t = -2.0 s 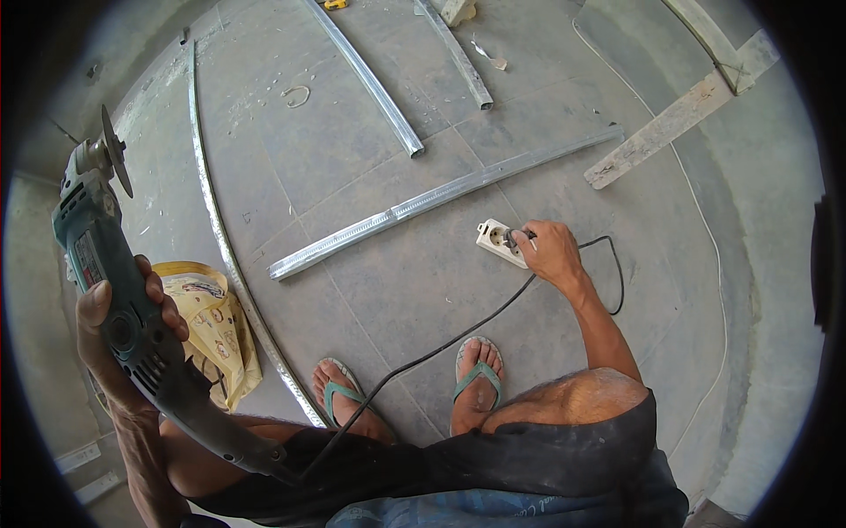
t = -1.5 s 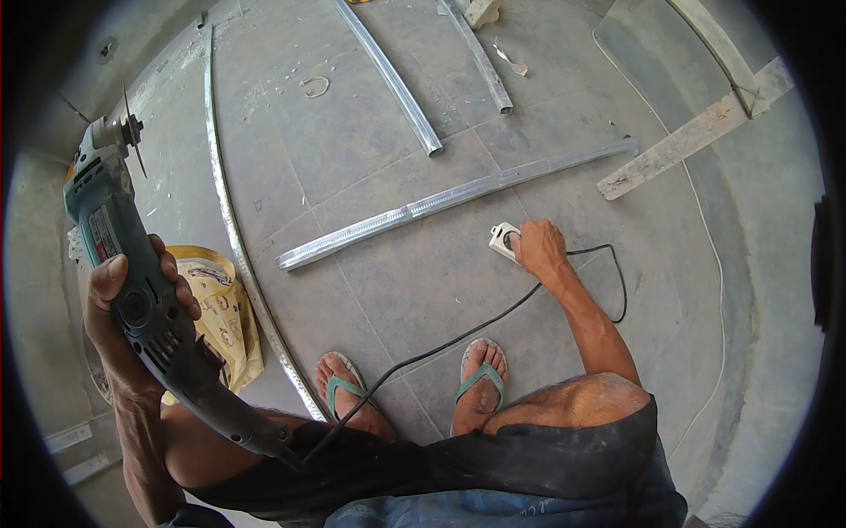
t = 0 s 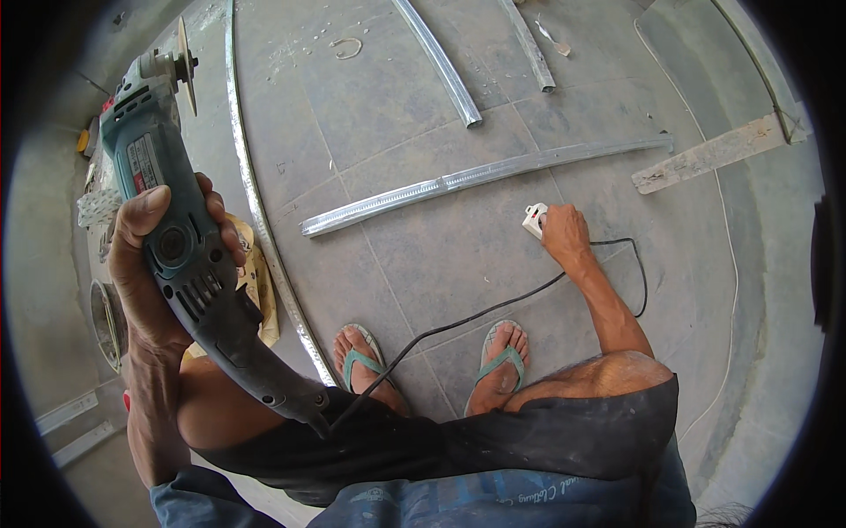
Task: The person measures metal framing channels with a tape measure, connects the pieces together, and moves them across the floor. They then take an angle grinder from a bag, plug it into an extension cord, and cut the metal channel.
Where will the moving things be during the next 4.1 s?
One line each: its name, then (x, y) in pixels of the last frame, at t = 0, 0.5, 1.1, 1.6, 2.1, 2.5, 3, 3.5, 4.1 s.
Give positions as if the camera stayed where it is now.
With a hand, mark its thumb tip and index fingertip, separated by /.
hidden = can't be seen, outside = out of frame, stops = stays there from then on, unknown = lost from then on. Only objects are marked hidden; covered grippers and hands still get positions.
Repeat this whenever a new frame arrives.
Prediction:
teal angle grinder: (161, 198) (146, 203) (169, 200) (197, 178) (363, 56) (401, 95) (425, 124) (532, 162) (520, 158)
left hand: (150, 186)/(206, 182) (139, 197)/(192, 188) (164, 200)/(218, 182) (203, 185)/(251, 163) (394, 69)/(395, 84) (431, 107)/(426, 112) (454, 142)/(460, 143) (551, 179)/(549, 182) (539, 190)/(545, 186)
right hand: (546, 222)/(547, 222) (543, 223)/(543, 219) (546, 235)/(550, 231) (540, 233)/(551, 226) (433, 174)/(408, 169) (429, 206)/(459, 192) (437, 228)/(462, 177) (512, 253)/(519, 243) (499, 254)/(525, 220)

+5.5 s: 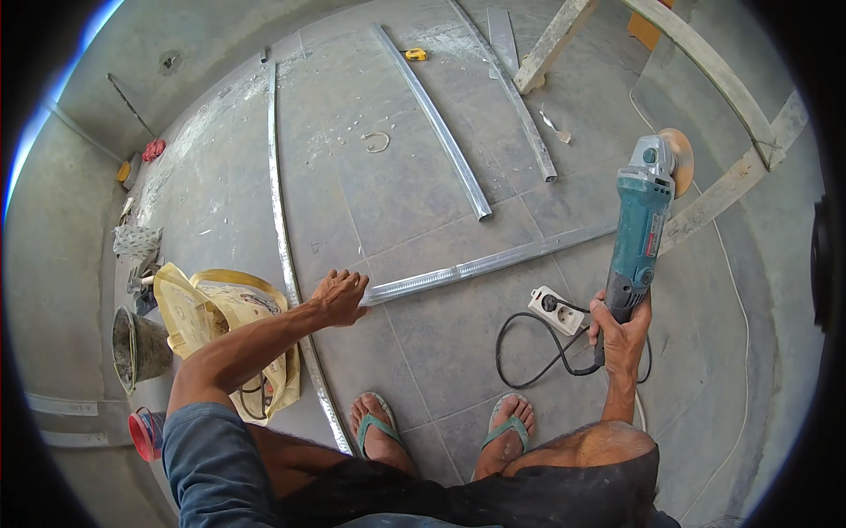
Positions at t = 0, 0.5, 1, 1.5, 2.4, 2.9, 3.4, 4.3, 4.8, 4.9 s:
teal angle grinder: (640, 235) (637, 242) (655, 247) (652, 257) (613, 249) (598, 164) (360, 198) (405, 255) (410, 260) (410, 260)
silver metal channel: (509, 256) (509, 256) (509, 256) (509, 256) (501, 235) (503, 224) (512, 228) (507, 225) stops
long silver metal channel: (435, 116) (435, 116) (440, 120) (423, 131) (416, 136) stops
left hand: (368, 311)/(359, 285) (388, 303)/(376, 275) (466, 195)/(487, 174) (430, 223)/(454, 216) (403, 263)/(406, 244) (390, 237)/(370, 227) (380, 204)/(387, 216) (367, 261)/(355, 242) (369, 261)/(356, 250) (369, 261)/(357, 249)
right hand: (596, 302)/(617, 282) (595, 309)/(617, 286) (609, 318)/(629, 297) (609, 326)/(627, 305) (578, 330)/(599, 301) (586, 281)/(602, 234) (386, 287)/(407, 241) (401, 319)/(415, 327) stops

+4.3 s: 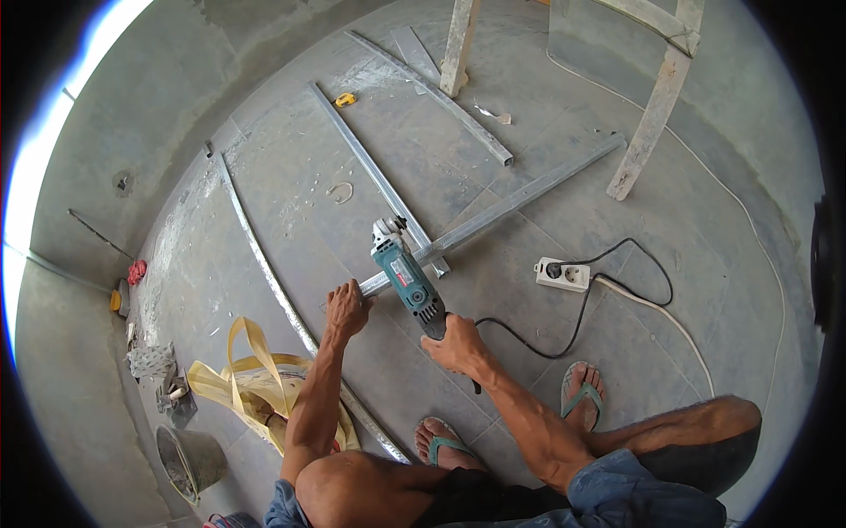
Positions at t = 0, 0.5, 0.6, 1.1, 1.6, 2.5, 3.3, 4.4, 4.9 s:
left hand: (375, 302)/(357, 289) (377, 301)/(361, 295) (377, 301)/(361, 295) (378, 301)/(362, 294) (377, 300)/(362, 294) (376, 299)/(364, 294) (377, 301)/(364, 291) (350, 304)/(357, 287) (359, 302)/(361, 287)
right hand: (427, 338)/(443, 342) (427, 341)/(443, 345) (428, 341)/(445, 344) (429, 344)/(446, 345) (431, 344)/(447, 350) (436, 347)/(451, 351) (437, 348)/(453, 355) (432, 344)/(447, 351) (433, 344)/(447, 349)

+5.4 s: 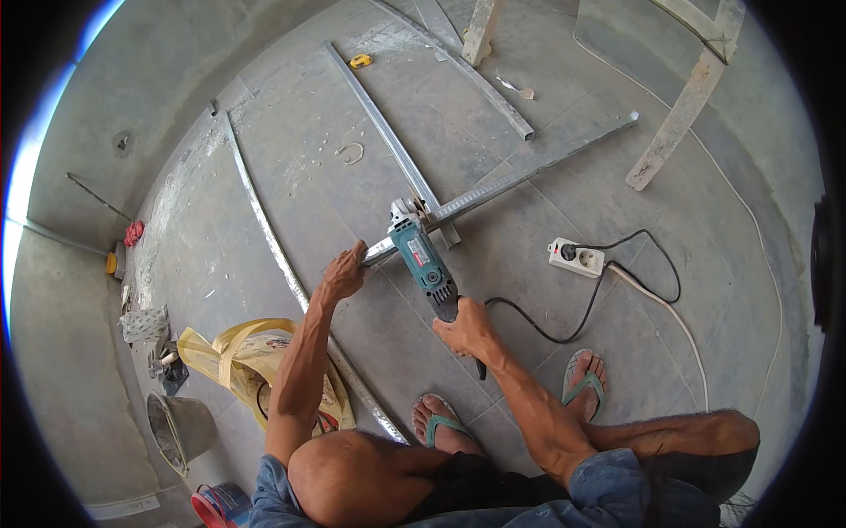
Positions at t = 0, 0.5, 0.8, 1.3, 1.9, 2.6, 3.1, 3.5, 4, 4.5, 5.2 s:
teal angle grinder: (420, 261) (419, 260) (416, 258) (414, 254) (413, 251) (415, 251) (414, 254) (415, 256) (413, 260) (414, 258) (485, 179)
silver metal channel: (492, 189) (492, 188) (489, 186) (488, 181) (489, 179) (496, 176) (491, 178) (494, 178) (494, 177) (525, 159) (525, 159)
short metal channel piece: hidden hidden hidden hidden hidden hidden hidden hidden hidden (369, 251) (328, 243)
left hand: (363, 270)/(362, 254) (368, 271)/(363, 254) (359, 273)/(357, 254) (358, 271)/(361, 248) (356, 269)/(361, 249) (356, 269)/(359, 252) (357, 271)/(359, 248) (360, 272)/(360, 245) (359, 274)/(360, 253) (354, 278)/(354, 258) (325, 267)/(313, 242)
right hand: (436, 322)/(452, 326) (436, 321)/(451, 326) (434, 321)/(449, 324) (431, 317)/(446, 323) (433, 314)/(447, 323) (433, 316)/(449, 323) (432, 317)/(447, 325) (433, 318)/(448, 325) (434, 321)/(449, 329) (438, 321)/(452, 312) (497, 267)/(516, 236)

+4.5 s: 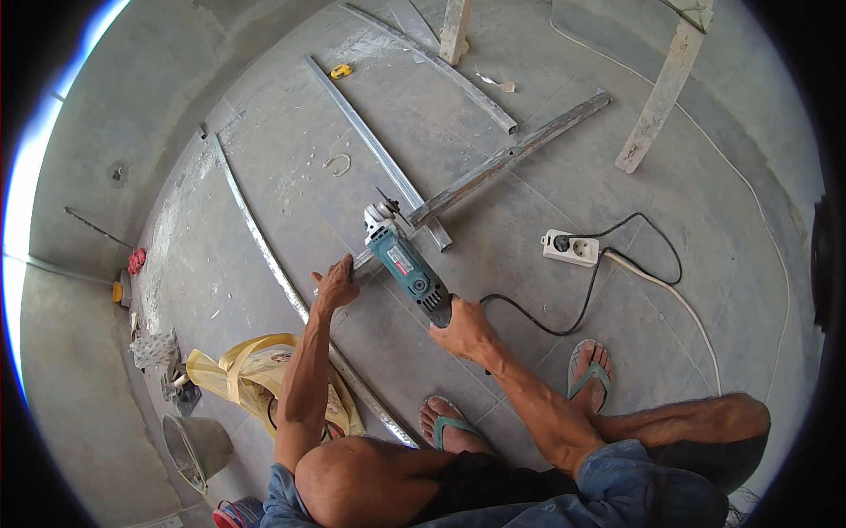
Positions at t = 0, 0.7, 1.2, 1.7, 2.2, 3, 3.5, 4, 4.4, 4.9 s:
teal angle grinder: (403, 264) (461, 180) (530, 159) (530, 171) (511, 172) (549, 160) (561, 162) (540, 168) (531, 167) (547, 168)
silver metal channel: (509, 154) (509, 154) (509, 154) (490, 165) (483, 188) (512, 209) (516, 219) stops
long silver metal channel: (373, 143) (373, 143) (373, 143) (373, 143) (373, 143) (373, 143) (368, 142) (347, 156) (346, 156) (310, 156)
short metal channel piece: (361, 260) (320, 257) stops
left hand: (350, 288)/(348, 268) (321, 280)/(307, 256) (423, 234)/(405, 209) (408, 237)/(399, 225) (409, 272)/(398, 252) (450, 309)/(441, 294) (450, 215)/(418, 220) (386, 236)/(370, 240) (414, 234)/(391, 229) (366, 245)/(363, 255)
right hand: (433, 324)/(447, 314) (482, 267)/(498, 234) (534, 249)/(554, 229) (525, 259)/(545, 243) (515, 261)/(532, 248) (543, 248)/(558, 238) (550, 253)/(565, 245) (534, 256)/(547, 249) (529, 259)/(544, 252) (538, 256)/(551, 250)

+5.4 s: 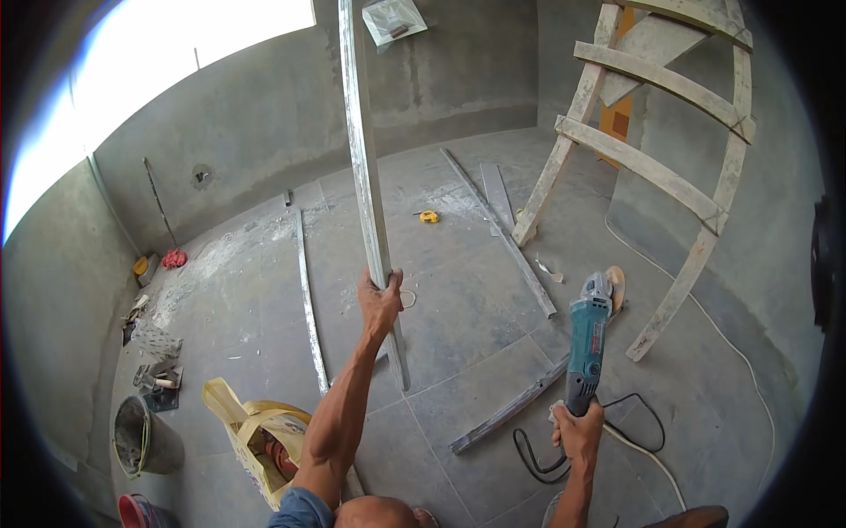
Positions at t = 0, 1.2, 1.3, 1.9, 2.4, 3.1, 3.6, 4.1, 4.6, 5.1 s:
teal angle grinder: (588, 341) (623, 339) (622, 336) (639, 347) (643, 353) (633, 356) (628, 357) (624, 358) (622, 361) (630, 356)
silver metal channel: (535, 389) (535, 389) (535, 389) (535, 389) (535, 389) (535, 389) (535, 389) (535, 389) (535, 389) (546, 371)
long silver metal channel: (366, 178) (415, 294) (408, 311) (441, 318) (454, 312) (489, 336) (507, 347) (506, 349) (498, 354) (498, 354)
left hand: (400, 272)/(391, 278) (253, 446)/(227, 430) (227, 425)/(203, 405) (305, 374)/(290, 374) (335, 357)/(319, 374) (435, 371)/(413, 377) (431, 397)/(419, 382) (456, 387)/(448, 374) (478, 399)/(465, 376) (489, 419)/(482, 410)
right hand: (557, 408)/(567, 407) (583, 398)/(593, 397) (585, 398)/(595, 397) (602, 402)/(608, 406) (605, 408)/(612, 411) (596, 411)/(602, 414) unknown

